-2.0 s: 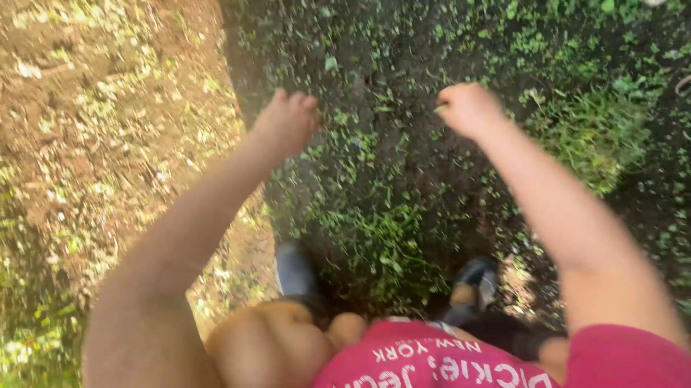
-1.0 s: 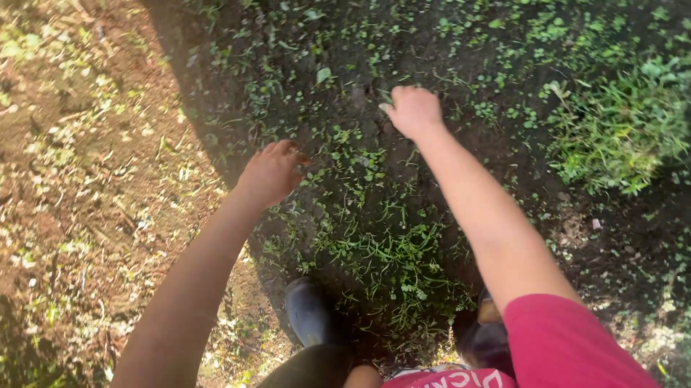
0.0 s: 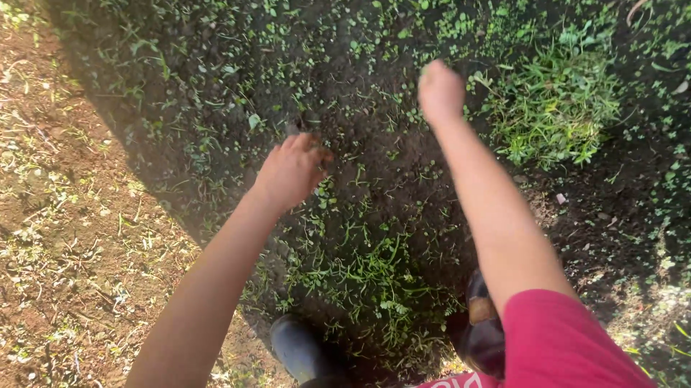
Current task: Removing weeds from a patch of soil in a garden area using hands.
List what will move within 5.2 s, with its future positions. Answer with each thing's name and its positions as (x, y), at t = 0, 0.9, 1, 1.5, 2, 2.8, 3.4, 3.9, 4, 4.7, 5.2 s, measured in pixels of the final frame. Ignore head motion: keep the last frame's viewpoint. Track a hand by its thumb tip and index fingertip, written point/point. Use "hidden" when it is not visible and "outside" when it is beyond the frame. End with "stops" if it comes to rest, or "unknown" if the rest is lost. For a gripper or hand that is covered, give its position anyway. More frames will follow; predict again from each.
handful of small weeds with soil: (448, 77) (466, 72) (461, 89) hidden hidden hidden hidden (282, 153) (286, 151) (268, 145) (290, 148)
left hand: (324, 174)/(330, 156) (354, 140)/(355, 124) (359, 139)/(361, 124) (304, 149)/(304, 133) (266, 198)/(265, 186) (271, 188)/(271, 189) (299, 175)/(295, 172) (245, 166)/(245, 167) (221, 164)/(223, 170) (239, 214)/(235, 212) (243, 194)/(228, 197)
right hand: (426, 76)/(427, 81) (457, 70)/(459, 79) (451, 90)/(457, 86) (422, 97)/(425, 97) (303, 170)/(313, 157) (316, 178)/(323, 172) (306, 146)/(312, 145) (283, 153)/(295, 152) (286, 152)/(296, 151) (266, 146)/(279, 142) (254, 155)/(255, 148)

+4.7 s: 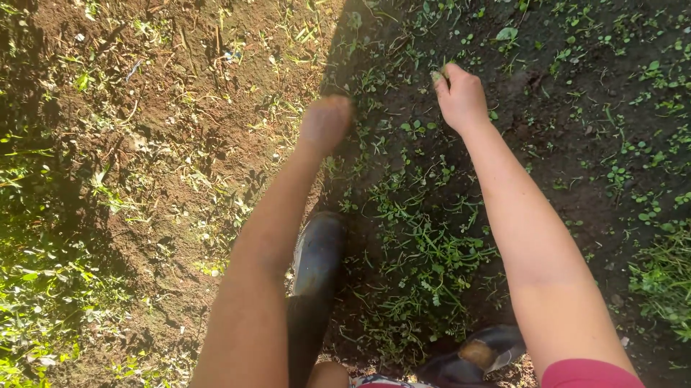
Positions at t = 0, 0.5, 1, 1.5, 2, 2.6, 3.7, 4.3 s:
handful of small weeds with soil: (441, 77) (469, 97) (503, 121) (543, 150) outside outside outside outside
left hand: (343, 115)/(340, 110) (370, 101)/(354, 92) (345, 100)/(343, 97) (534, 139)/(525, 130) (688, 340)/(677, 335) outside outside outside
right hand: (433, 75)/(445, 81) (406, 73)/(414, 67) (442, 61)/(445, 61) (555, 127)/(545, 135) outside/(682, 280) outside outside outside

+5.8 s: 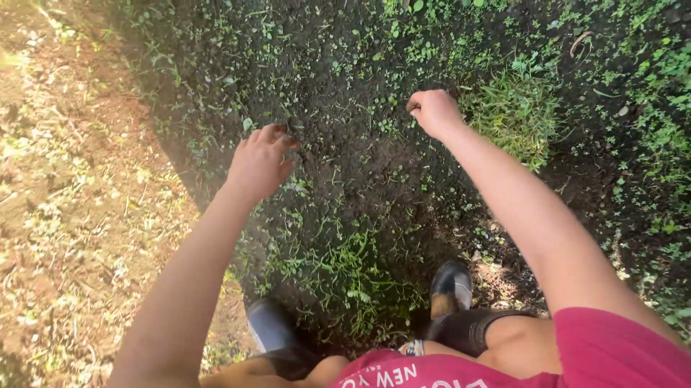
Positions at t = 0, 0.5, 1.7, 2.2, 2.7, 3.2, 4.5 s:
left hand: (293, 165)/(294, 143) (297, 171)/(298, 151) (311, 171)/(305, 151) (310, 170)/(310, 153) (305, 172)/(300, 157) (302, 175)/(297, 158) (262, 156)/(270, 117)
right hand: (413, 111)/(411, 108) (393, 120)/(402, 106) (418, 139)/(436, 123) (396, 139)/(412, 128) (395, 134)/(392, 130) (415, 109)/(422, 111) (398, 127)/(407, 126)

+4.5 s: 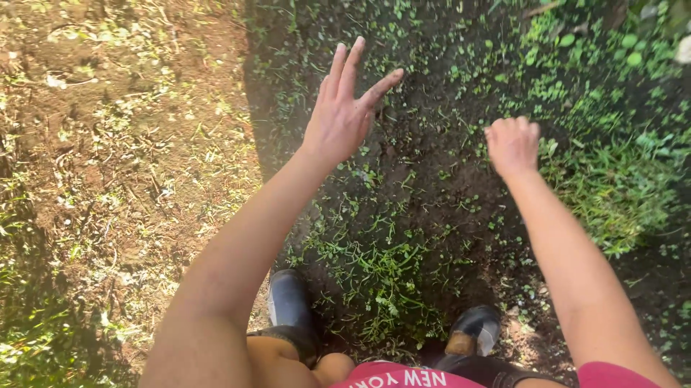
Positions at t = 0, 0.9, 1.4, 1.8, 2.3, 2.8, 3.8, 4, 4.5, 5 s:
left hand: (363, 108)/(399, 69) (256, 167)/(258, 150) (236, 156)/(237, 144) (228, 164)/(228, 150) (236, 154)/(236, 140) (253, 157)/(253, 143) (468, 193)/(478, 172) (503, 214)/(520, 191) (516, 243)/(535, 225) (481, 249)/(502, 235)
right hand: (486, 129)/(495, 132) (350, 116)/(364, 115) (344, 94)/(354, 98) (272, 95)/(292, 84) (310, 60)/(314, 61) (369, 90)/(378, 98) (646, 195)/(657, 200) (622, 206)/(632, 196) (633, 205)/(652, 188) (643, 208)/(649, 194)

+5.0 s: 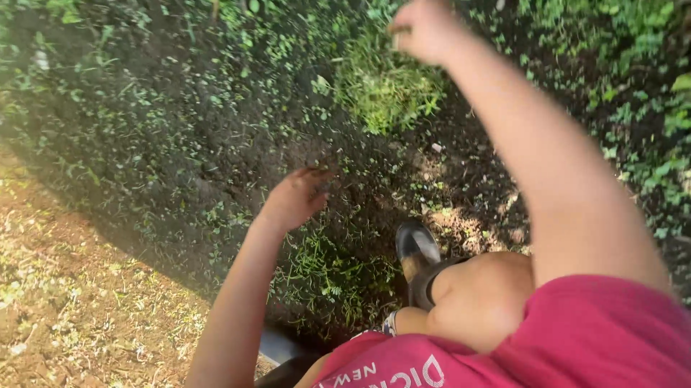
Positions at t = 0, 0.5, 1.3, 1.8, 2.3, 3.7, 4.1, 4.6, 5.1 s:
left hand: (326, 195)/(330, 170) (370, 174)/(381, 153) (380, 169)/(391, 150) (379, 168)/(390, 149) (417, 159)/(429, 140) (485, 137)/(500, 125) (482, 132)/(493, 119) (466, 129)/(479, 115) (462, 126)/(473, 113)
right hand: (399, 48)/(396, 33) (453, 120)/(454, 109) (473, 104)/(488, 105) (490, 92)/(496, 95) (473, 64)/(471, 44) (592, 42)/(604, 47) (554, 80)/(569, 87) (586, 43)/(583, 53) (586, 3)/(591, 17)

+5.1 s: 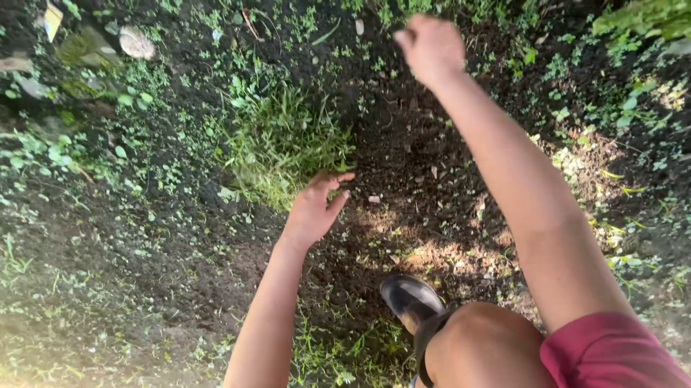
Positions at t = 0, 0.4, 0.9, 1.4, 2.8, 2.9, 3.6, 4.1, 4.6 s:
small leafy green weed clump: (459, 13) (431, 12) outside hidden (279, 91) (268, 143) hidden hidden hidden
left hand: (346, 193)/(351, 175) (348, 192)/(356, 172) (341, 188)/(348, 169) (332, 189)/(336, 166) (282, 206)/(281, 186) (275, 206)/(273, 187) (230, 233)/(219, 215) (218, 248)/(196, 234) (226, 271)/(207, 257)
right hand: (393, 36)/(408, 41) (410, 16)/(420, 26) (362, 1)/(376, 1) unknown

